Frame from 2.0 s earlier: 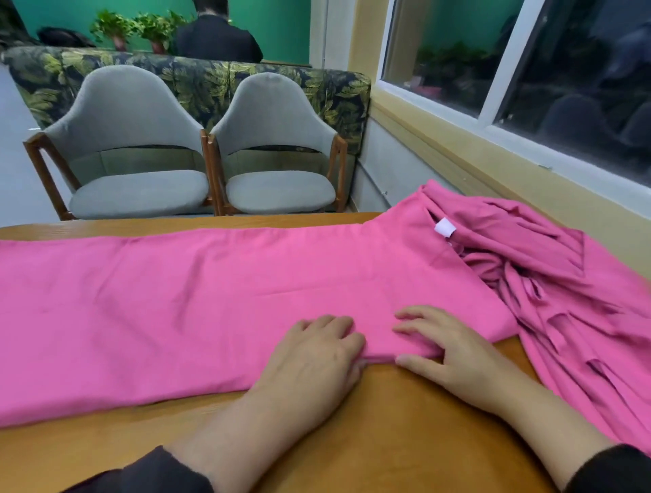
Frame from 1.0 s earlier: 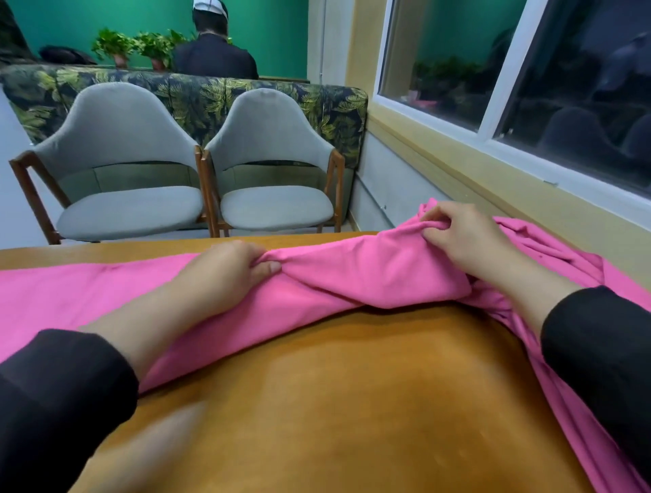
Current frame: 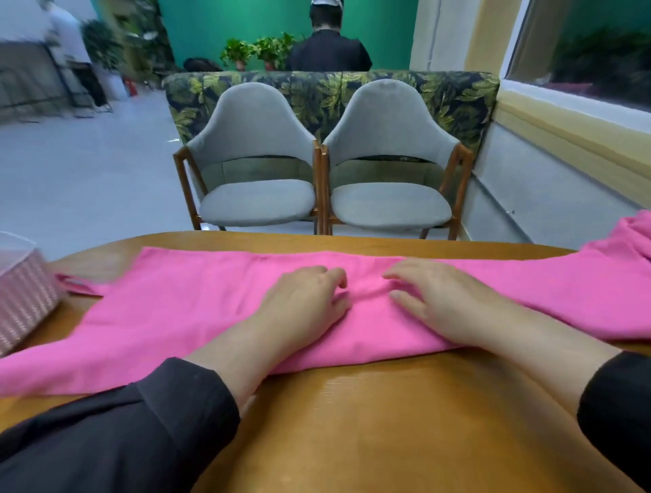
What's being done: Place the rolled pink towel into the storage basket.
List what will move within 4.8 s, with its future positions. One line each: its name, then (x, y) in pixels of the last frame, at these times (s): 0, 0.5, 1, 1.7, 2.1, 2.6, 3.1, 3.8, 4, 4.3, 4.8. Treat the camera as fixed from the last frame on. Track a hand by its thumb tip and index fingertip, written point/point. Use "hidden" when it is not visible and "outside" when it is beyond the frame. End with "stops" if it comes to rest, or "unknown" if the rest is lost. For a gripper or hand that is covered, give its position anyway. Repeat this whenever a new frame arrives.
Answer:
pink towel: (361, 315) (305, 324) (339, 290) (340, 286) (340, 288) (340, 292) (362, 296) (373, 293) (360, 292) (358, 288) (324, 297)
left hand: (351, 295)/(346, 280) (123, 348)/(120, 344) (187, 245)/(182, 253) (243, 253)/(241, 251) (253, 280)/(251, 258) (231, 256)/(221, 253) (283, 252)/(278, 240) (317, 268)/(304, 228) (282, 248)/(273, 221) (314, 269)/(289, 228) (299, 275)/(280, 236)
right hand: (389, 288)/(381, 272) (312, 298)/(319, 303) (342, 257)/(352, 268) (358, 263)/(367, 258) (362, 264)/(368, 262) (355, 270)/(368, 269) (371, 271)/(384, 273) (357, 252)/(361, 259) (357, 263)/(373, 269) (362, 249)/(356, 250) (343, 279)/(344, 242)

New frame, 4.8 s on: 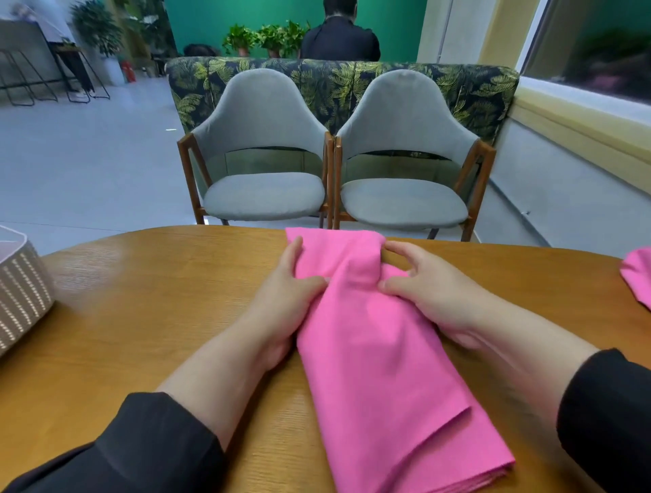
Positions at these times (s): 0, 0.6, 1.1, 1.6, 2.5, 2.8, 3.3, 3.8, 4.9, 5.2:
pink towel: (354, 305) (345, 318) (353, 335) (340, 348) (327, 356) (329, 356) (327, 354) stops
left hand: (327, 280)/(303, 234) (326, 363)/(320, 310) (302, 392)/(291, 339) (275, 431)/(301, 417) outside outside (273, 473)/outside (256, 465)/(273, 455) (262, 448)/(268, 440) (258, 491)/(275, 423)
right hand: (377, 285)/(375, 244) (376, 371)/(413, 382) (414, 423)/(426, 402) (397, 480)/(384, 462) outside outside outside (394, 466)/(376, 459) (384, 454)/(373, 456) (385, 490)/(368, 428)

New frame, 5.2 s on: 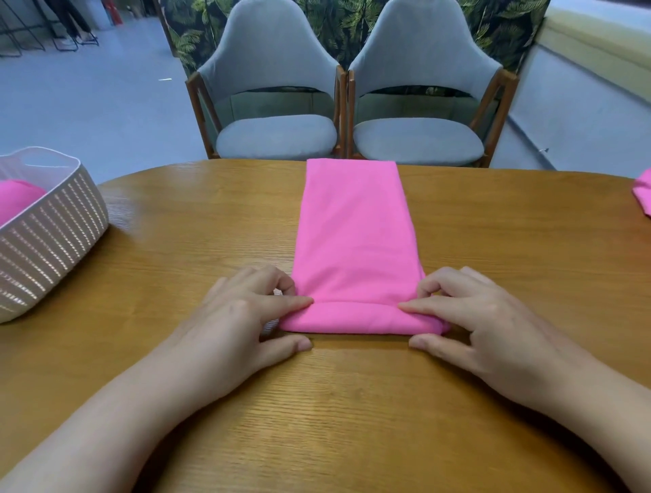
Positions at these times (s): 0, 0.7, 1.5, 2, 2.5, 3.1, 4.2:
pink towel: (356, 249) (359, 245) (361, 240) (361, 241) (362, 234) (366, 237) (369, 236)
left hand: (309, 344)/(315, 306) (308, 297)/(315, 294) (319, 296)/(318, 286) (309, 273)/(309, 282) (328, 297)/(322, 264) (318, 257)/(314, 258) (330, 251)/(327, 255)
right hand: (409, 342)/(394, 308) (417, 291)/(410, 294) (418, 297)/(406, 280) (414, 277)/(420, 278) (405, 288)/(395, 263) (416, 257)/(415, 264) (418, 254)/(413, 258)

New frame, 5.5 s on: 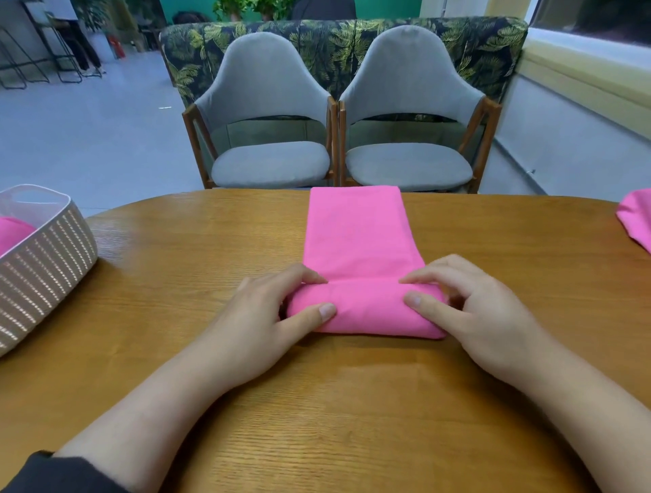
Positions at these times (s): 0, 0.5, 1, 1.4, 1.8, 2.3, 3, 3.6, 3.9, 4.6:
left hand: (332, 313)/(328, 288) (330, 318)/(326, 275) (317, 285)/(304, 312) (325, 297)/(322, 275) (332, 321)/(323, 274) (325, 299)/(331, 286) (327, 309)/(326, 295) (333, 338)/(322, 275) (333, 327)/(326, 269) (327, 294)/(326, 278)
right hand: (406, 300)/(397, 288) (409, 326)/(391, 273) (416, 282)/(413, 286) (403, 303)/(390, 278) (402, 316)/(393, 281) (417, 289)/(407, 293) (409, 326)/(399, 296) (412, 288)/(399, 277) (393, 326)/(389, 267) (413, 276)/(402, 283)

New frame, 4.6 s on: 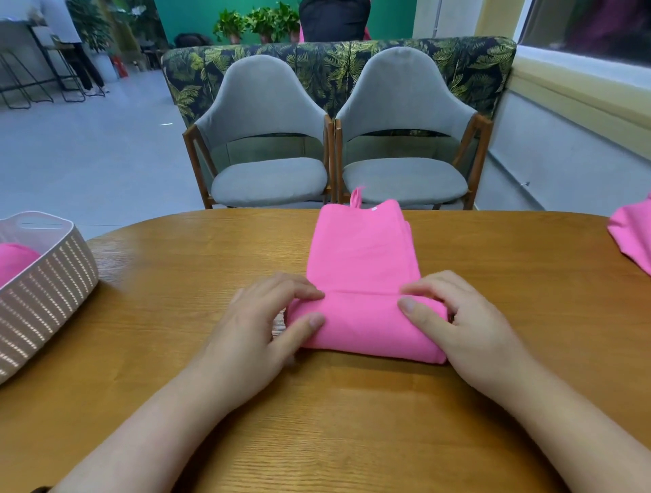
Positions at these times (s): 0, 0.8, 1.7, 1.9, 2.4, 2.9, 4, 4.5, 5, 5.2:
pink towel: (363, 295) (364, 301) (362, 311) (364, 308) (365, 315) (363, 314) (368, 329) (360, 322) (369, 340) (375, 331)
left hand: (323, 317)/(322, 300) (320, 309)/(324, 296) (339, 369)/(336, 293) (337, 344)/(331, 301) (328, 324)/(332, 300) (333, 330)/(329, 291) (332, 325)/(339, 298) (338, 337)/(331, 301) (337, 322)/(336, 304) (352, 345)/(348, 304)
right hand: (407, 299)/(397, 304) (399, 309)/(380, 313) (387, 373)/(380, 317) (389, 358)/(382, 308) (397, 309)/(385, 316) (392, 345)/(386, 290) (399, 307)/(378, 309) (383, 365)/(369, 294) (388, 309)/(379, 326) (387, 295)/(381, 300)

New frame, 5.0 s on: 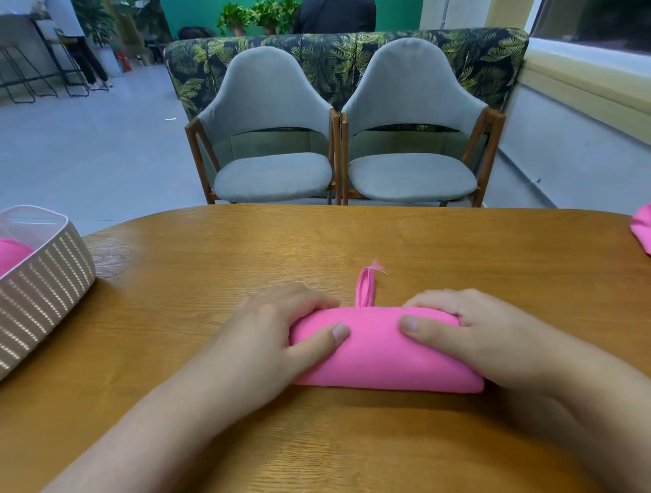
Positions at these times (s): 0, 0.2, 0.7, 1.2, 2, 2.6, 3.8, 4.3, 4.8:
pink towel: (381, 348) (388, 338) (368, 312) (455, 324) (480, 317) (427, 317) (372, 310) (363, 292) (314, 328)
left hand: (347, 328)/(345, 307) (364, 353)/(357, 307) (350, 358)/(324, 254) (412, 313)/(397, 269) (366, 266)/(367, 295) (348, 252)/(357, 236) (406, 325)/(412, 348) (349, 278)/(333, 259) (274, 275)/(264, 333)
right hand: (403, 314)/(391, 331) (401, 299)/(393, 303) (357, 359)/(354, 265) (420, 331)/(432, 270) (449, 312)/(432, 284) (389, 325)/(427, 235) (382, 343)/(392, 277) (366, 323)/(376, 271) (305, 315)/(311, 303)

